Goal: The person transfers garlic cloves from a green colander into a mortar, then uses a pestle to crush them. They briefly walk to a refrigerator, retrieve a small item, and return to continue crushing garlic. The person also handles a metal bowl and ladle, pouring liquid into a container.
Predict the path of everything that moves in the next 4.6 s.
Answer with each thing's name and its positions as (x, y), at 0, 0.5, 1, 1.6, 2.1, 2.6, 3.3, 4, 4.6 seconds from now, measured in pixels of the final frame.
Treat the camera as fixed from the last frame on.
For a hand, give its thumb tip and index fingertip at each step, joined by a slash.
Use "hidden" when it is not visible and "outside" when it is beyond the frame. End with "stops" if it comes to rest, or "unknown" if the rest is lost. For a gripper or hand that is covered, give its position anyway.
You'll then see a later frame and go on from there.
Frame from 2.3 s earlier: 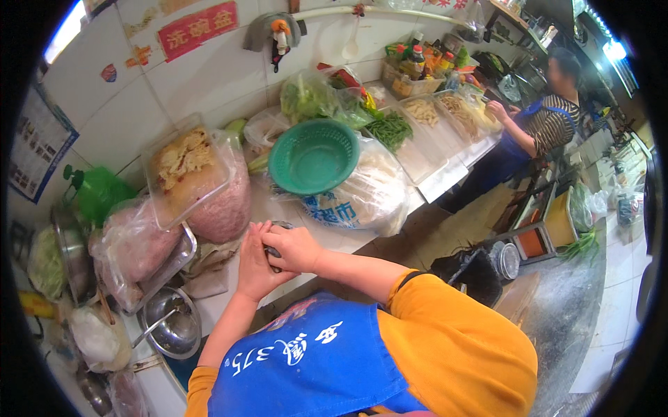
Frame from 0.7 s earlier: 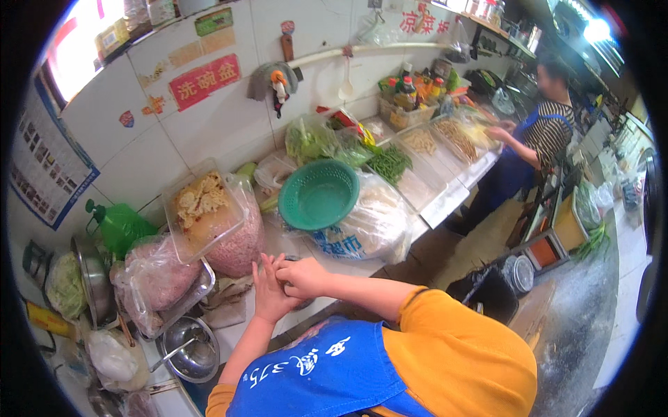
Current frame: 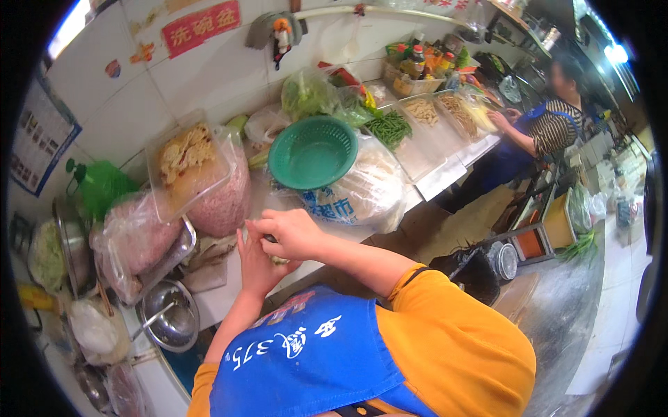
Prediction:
dark stone pestle: (270, 238) (276, 242) (275, 230) (281, 244) (279, 237) (282, 231) (281, 236) (285, 245) (272, 250)
left hand: (298, 261)/(265, 219) (304, 262)/(249, 218) (302, 259)/(249, 216) (303, 259)/(252, 214) (302, 260)/(252, 214) (300, 257)/(251, 214) (300, 259)/(250, 216) stops
right hand: (269, 242)/(266, 235) (267, 244)/(265, 238) (265, 227)/(266, 223) (272, 243)/(271, 237) (271, 239)/(270, 234) (275, 241)/(274, 235) (272, 235)/(274, 231) (284, 212)/(278, 208) (272, 254)/(271, 246)

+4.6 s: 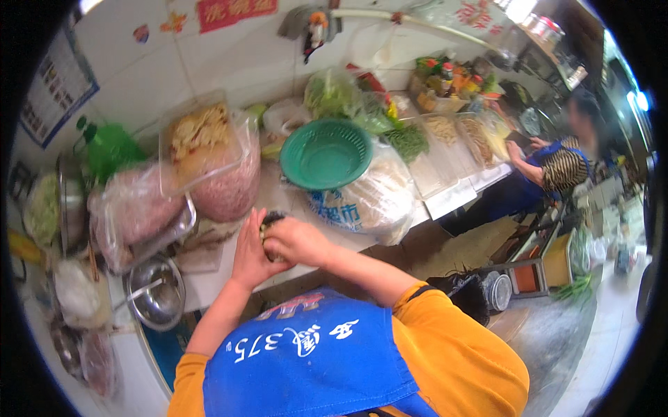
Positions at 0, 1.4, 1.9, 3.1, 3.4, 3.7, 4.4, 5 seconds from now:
dark stone pestle: (271, 244) (277, 239) (276, 232) (275, 226) (270, 235) (272, 243) (278, 246) (281, 228)
right hand: (271, 248)/(271, 239) (271, 235)/(273, 229) (270, 234)/(271, 227) (267, 232)/(269, 226) (268, 238)/(266, 231) (271, 243)/(271, 235) (272, 238)/(274, 231) (272, 237)/(276, 229)

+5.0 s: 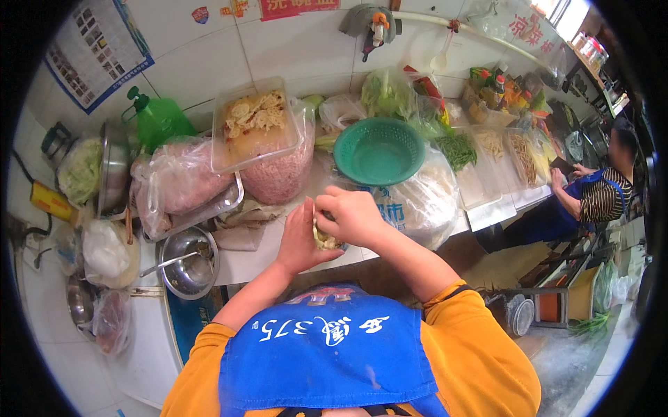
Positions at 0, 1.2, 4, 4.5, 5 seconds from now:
dark stone pestle: (327, 217) (328, 220) (331, 233) stops
stainless steel bowl: (188, 263) (188, 263) (188, 263) (188, 263) (194, 279)
metal ladle: (175, 260) (175, 260) (175, 260) (175, 260) (181, 280)
left hand: (339, 251)/(310, 195) (341, 253)/(308, 196) (348, 252)/(323, 192) (185, 291)/(174, 303) (203, 314)/(203, 307)
right hand: (317, 224)/(322, 217) (320, 224)/(321, 217) (328, 226)/(329, 220) (326, 232)/(333, 208) (365, 139)/(366, 136)

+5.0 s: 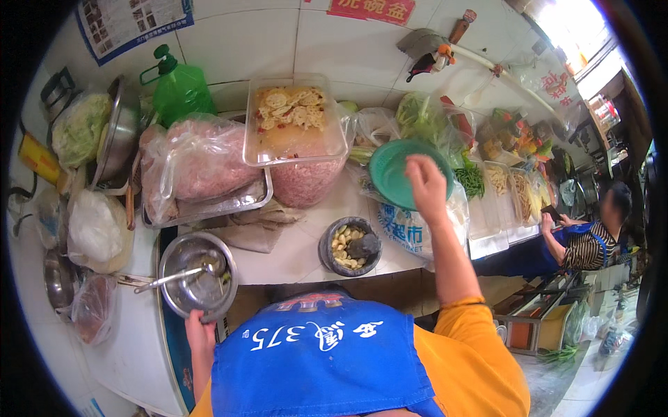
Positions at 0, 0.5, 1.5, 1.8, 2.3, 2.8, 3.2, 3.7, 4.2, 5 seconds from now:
stainless steel bowl: (198, 276) (308, 149) (407, 108) (406, 111) (410, 105) (410, 116) (460, 190) (478, 292) (464, 355) (450, 377)
metal ladle: (181, 274) (273, 169) (386, 115) (385, 117) (387, 115) (392, 127) (436, 198) (459, 326) (465, 382) (457, 400)
left hand: (198, 311)/(197, 303) (245, 212)/(249, 204) (394, 121)/(395, 123) (393, 125)/(394, 127) (403, 124)/(406, 123) (402, 137)/(406, 144) (445, 206)/(445, 212) (449, 309)/(454, 281) (440, 360)/(455, 334) (443, 370)/(450, 358)
right hand: (410, 164)/(409, 161) (441, 48)/(436, 49) (439, 56)/(436, 51) (444, 57)/(448, 63) (430, 104)/(428, 100) (416, 147)/(404, 133) (428, 214)/(433, 191) (455, 318)/(451, 321) (439, 395)/(438, 398) (440, 414)/(450, 405)

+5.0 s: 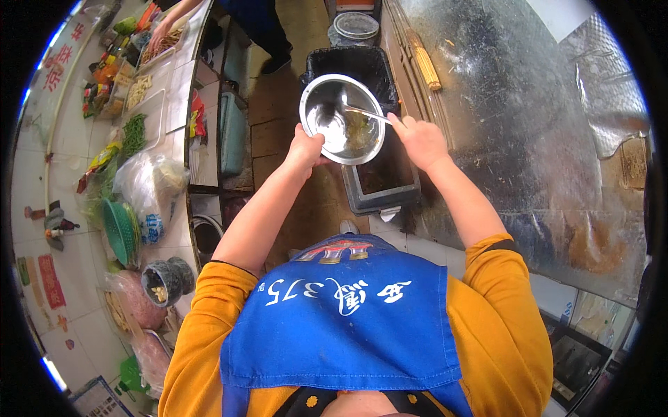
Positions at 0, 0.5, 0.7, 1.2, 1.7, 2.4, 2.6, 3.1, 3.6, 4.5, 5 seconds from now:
stainless steel bowl: (342, 119) (353, 118) (373, 115) (355, 105) (341, 106) (301, 125) (219, 164) (222, 363) (228, 367) (208, 379) (208, 379)
metal ladle: (367, 115) (421, 141) (432, 160) (420, 147) (396, 143) (342, 155) (250, 196) (244, 363) (240, 369) (221, 384) (221, 384)
left hand: (321, 136)/(312, 123) (336, 137)/(313, 109) (349, 140)/(340, 102) (331, 128)/(316, 100) (321, 137)/(295, 114) (299, 161)/(301, 152) (232, 210)/(236, 202) (245, 378)/(246, 371) (239, 388)/(242, 382) (179, 271)/(141, 298) (183, 277)/(142, 297)
right hand: (405, 132)/(392, 116) (423, 179)/(425, 170) (431, 195)/(433, 186) (424, 193)/(424, 181) (425, 177)/(416, 157) (345, 160)/(329, 166) (316, 164)/(312, 171) (203, 228)/(198, 223) (165, 281)/(153, 276) (161, 286)/(155, 289) (152, 291)/(148, 289)

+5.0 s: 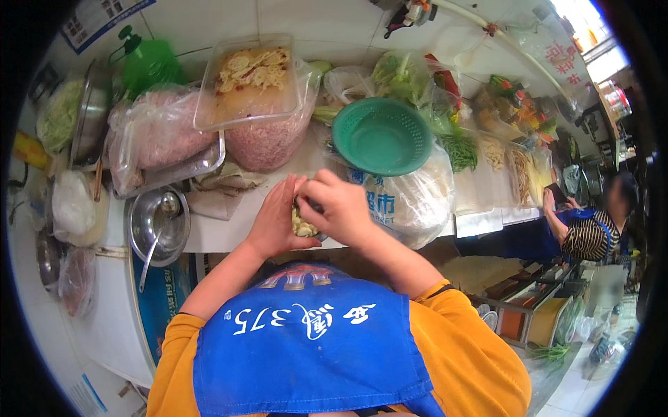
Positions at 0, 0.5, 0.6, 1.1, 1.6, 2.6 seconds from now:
dark stone pestle: (311, 203) (303, 218) (306, 212) (305, 205) stops
gray stone mortar: (309, 217) (311, 211) (315, 213) (307, 219) (306, 212) (289, 201)
green plastic colander: (382, 137) (382, 137) (382, 137) (382, 137) (382, 137) (430, 166)
left hand: (315, 244)/(292, 174) (317, 239)/(304, 181) (322, 238)/(302, 176) (314, 239)/(303, 180) (311, 243)/(285, 177) (282, 239)/(254, 206)
right hand: (304, 205)/(307, 196) (295, 217)/(293, 209) (295, 205)/(293, 199) (301, 210)/(302, 200) (336, 178)/(345, 179) (433, 193)/(426, 197)

